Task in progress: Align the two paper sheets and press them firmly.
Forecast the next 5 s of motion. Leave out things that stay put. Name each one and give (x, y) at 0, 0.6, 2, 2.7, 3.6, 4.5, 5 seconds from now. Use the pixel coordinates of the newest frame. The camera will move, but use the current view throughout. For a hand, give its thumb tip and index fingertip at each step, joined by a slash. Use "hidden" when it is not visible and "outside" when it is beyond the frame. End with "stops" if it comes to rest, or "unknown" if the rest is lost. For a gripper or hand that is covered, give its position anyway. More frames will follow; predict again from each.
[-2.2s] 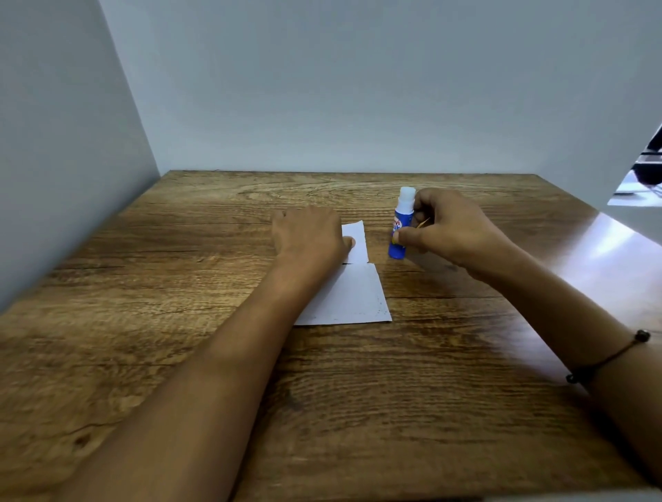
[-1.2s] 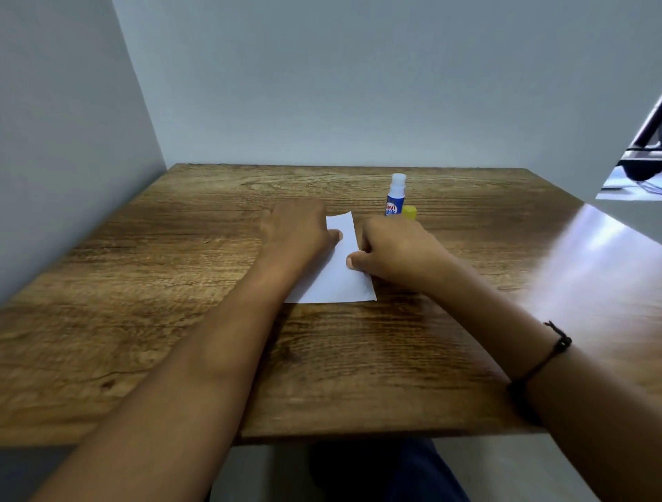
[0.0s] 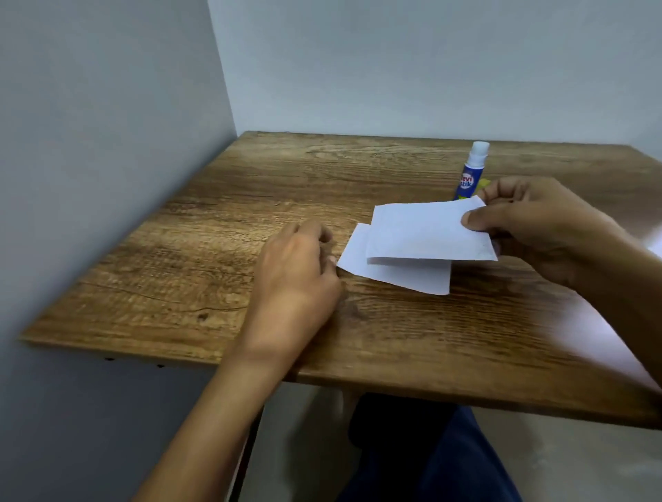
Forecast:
white paper sheet: (429, 232) (416, 249) (414, 253) (413, 257) (410, 257) (391, 257) (401, 270)
left hand: (329, 248)/(335, 229) (342, 258)/(360, 233) (348, 257)/(369, 234) (362, 254)/(374, 218) (373, 263)/(364, 240) (381, 263)/(363, 242) (400, 225)/(398, 205)
right hand: (459, 221)/(467, 211) (443, 237)/(456, 219) (439, 243)/(447, 230) (437, 241)/(447, 227) (464, 228)/(459, 219) (393, 243)/(393, 207) (396, 240)/(410, 196)

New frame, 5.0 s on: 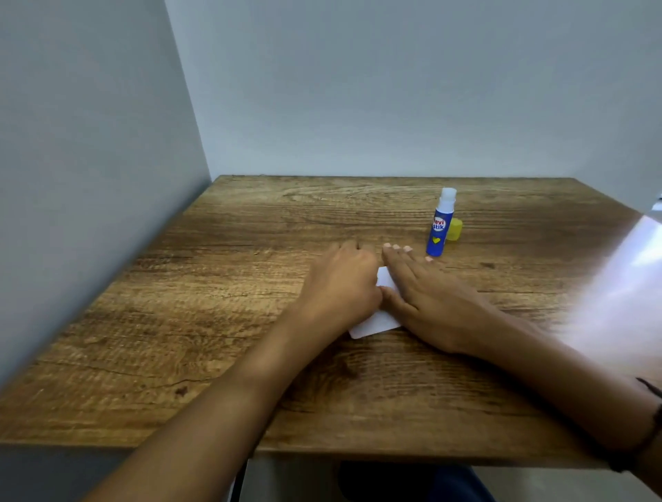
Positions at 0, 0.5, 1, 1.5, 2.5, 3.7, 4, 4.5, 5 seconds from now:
white paper sheet: (381, 313) (370, 315) (346, 252) (343, 257) (323, 238) (333, 247) (336, 253) (311, 223) (338, 254)
left hand: (376, 272)/(373, 252) (386, 262)/(385, 266) (352, 196)/(351, 208) (346, 181)/(340, 206) (257, 181)/(273, 184) (347, 188)/(344, 202) (349, 184)/(346, 205) (281, 155)/(280, 180) (347, 199)/(338, 208)
right hand: (373, 287)/(383, 242) (363, 290)/(382, 221) (353, 199)/(362, 222) (352, 197)/(361, 225) (372, 207)/(359, 220) (340, 191)/(354, 210) (343, 190)/(353, 211) (343, 212)/(345, 226) (346, 208)/(360, 229)

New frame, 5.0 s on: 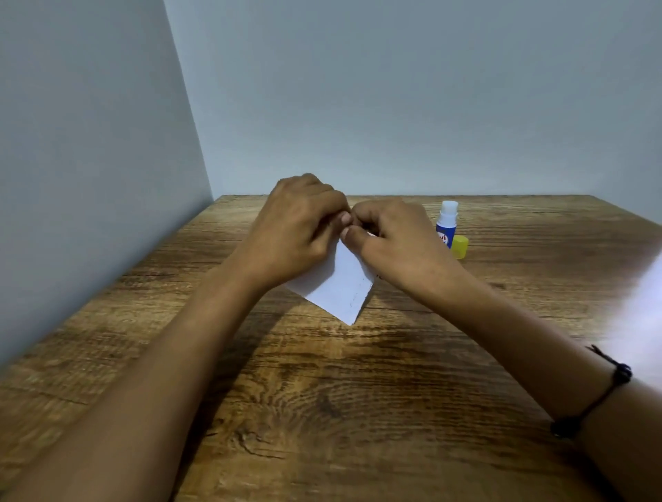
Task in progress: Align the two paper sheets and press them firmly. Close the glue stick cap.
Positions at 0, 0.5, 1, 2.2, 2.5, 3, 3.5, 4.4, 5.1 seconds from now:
white paper sheet: (335, 273) (319, 250) (325, 268) (318, 267) (316, 258) (323, 252) (321, 269) (320, 251) (341, 285)
left hand: (344, 212)/(335, 222) (306, 191)/(309, 202) (348, 209)/(341, 224) (336, 210)/(333, 215) (328, 191)/(326, 200) (307, 187)/(314, 205) (328, 188)/(331, 205) (269, 195)/(277, 202) (301, 253)/(307, 249)
right hand: (344, 223)/(358, 245) (356, 202)/(356, 222) (348, 202)/(351, 221) (350, 211)/(350, 229) (356, 204)/(352, 219) (355, 187)/(356, 214) (333, 202)/(337, 227) (353, 242)/(358, 204) (369, 263)/(366, 264)

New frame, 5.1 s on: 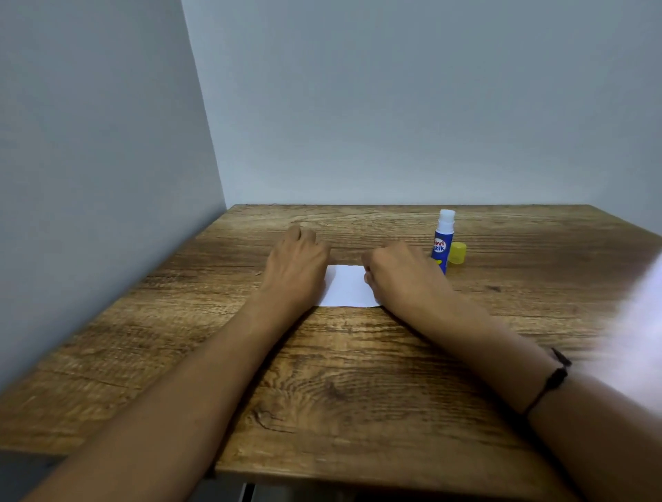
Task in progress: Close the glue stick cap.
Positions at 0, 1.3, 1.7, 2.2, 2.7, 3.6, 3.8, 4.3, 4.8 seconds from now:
blue glue stick: (442, 243) (388, 220) (384, 225) stops
white paper sheet: (346, 287) (360, 291) stops
left hand: (309, 256)/(315, 253) (390, 217)/(401, 218) (385, 220)/(396, 222) (387, 220)/(398, 223) (389, 219)/(400, 221) stops
right hand: (372, 266)/(371, 268) (396, 245)/(377, 248) (382, 254)/(392, 256) (380, 252)/(379, 258) (389, 247)/(381, 259) (391, 242)/(382, 255) (383, 253)/(390, 250) (386, 246)/(384, 252) (389, 241)/(379, 252)

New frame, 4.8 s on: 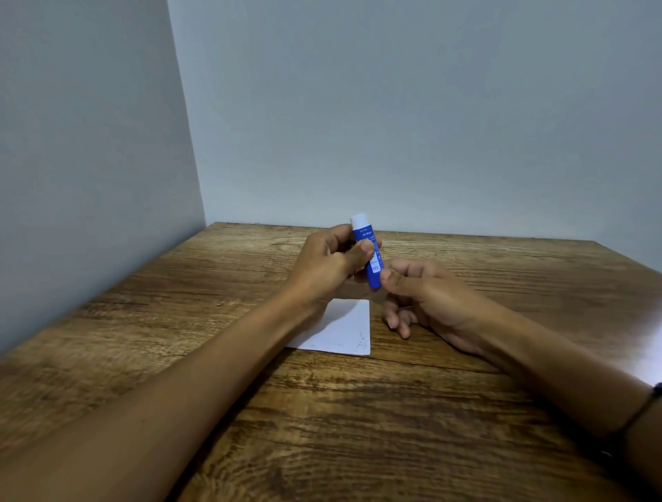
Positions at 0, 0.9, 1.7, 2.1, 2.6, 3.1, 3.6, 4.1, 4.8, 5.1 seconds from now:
blue glue stick: (368, 252) (373, 253) (370, 252) (371, 252) (373, 251) (375, 248) (371, 252) (374, 252) (389, 266) (389, 268)
left hand: (373, 241)/(383, 243) (378, 244)/(388, 246) (376, 243)/(385, 244) (375, 243)/(386, 243) (377, 243)/(387, 244) (379, 242)/(389, 244) (377, 242)/(385, 247) (379, 243)/(386, 248) (400, 257)/(398, 264) (400, 259)/(402, 265)
right hand: (369, 271)/(358, 282) (367, 280)/(371, 285) (369, 278)/(366, 287) (366, 278)/(362, 286) (362, 283)/(375, 280) (361, 285)/(362, 281) (367, 280)/(358, 278) (359, 289)/(368, 283) (441, 294)/(420, 286) (452, 287)/(430, 283)

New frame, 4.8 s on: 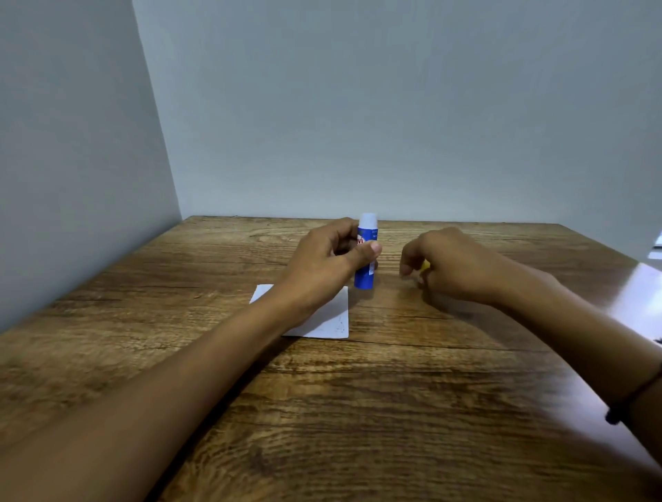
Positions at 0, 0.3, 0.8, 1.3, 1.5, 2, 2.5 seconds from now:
blue glue stick: (366, 250) (366, 253) (365, 251) (366, 249) (367, 249) (390, 266) (393, 268)
yellow glue stick cap: (424, 266) (430, 268) (415, 244) (391, 233) (391, 233) (399, 227) (398, 232)
left hand: (377, 241)/(375, 248) (377, 244)/(378, 250) (378, 240)/(377, 248) (378, 249)/(384, 253) (379, 250)/(376, 255) (395, 261)/(401, 260) (366, 258)/(380, 249)
right hand: (418, 277)/(398, 271) (428, 271)/(408, 267) (412, 242)/(397, 235) (392, 240)/(375, 222) (387, 234)/(379, 227) (376, 233)/(378, 212) (372, 235)/(374, 220)

